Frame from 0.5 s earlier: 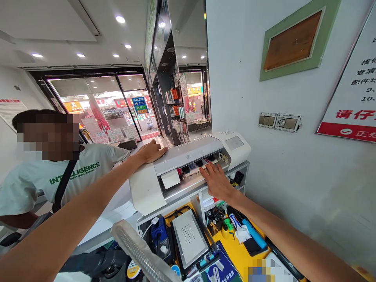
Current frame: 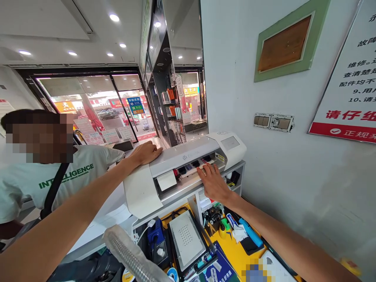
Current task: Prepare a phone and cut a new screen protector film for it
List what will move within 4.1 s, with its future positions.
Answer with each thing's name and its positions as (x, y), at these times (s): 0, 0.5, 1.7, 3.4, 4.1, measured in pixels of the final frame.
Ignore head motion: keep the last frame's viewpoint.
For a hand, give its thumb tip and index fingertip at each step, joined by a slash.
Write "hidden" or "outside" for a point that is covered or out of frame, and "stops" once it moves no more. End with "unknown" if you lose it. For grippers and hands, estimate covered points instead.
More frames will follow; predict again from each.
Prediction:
right hand: (207, 185)/(198, 168) (206, 183)/(198, 170) (204, 182)/(195, 170) (189, 190)/(185, 184) (200, 179)/(194, 174)

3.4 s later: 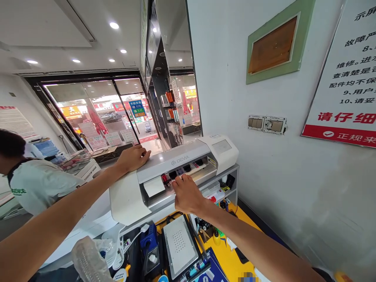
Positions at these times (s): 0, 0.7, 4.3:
right hand: (177, 196)/(175, 189) (190, 184)/(185, 179) unknown

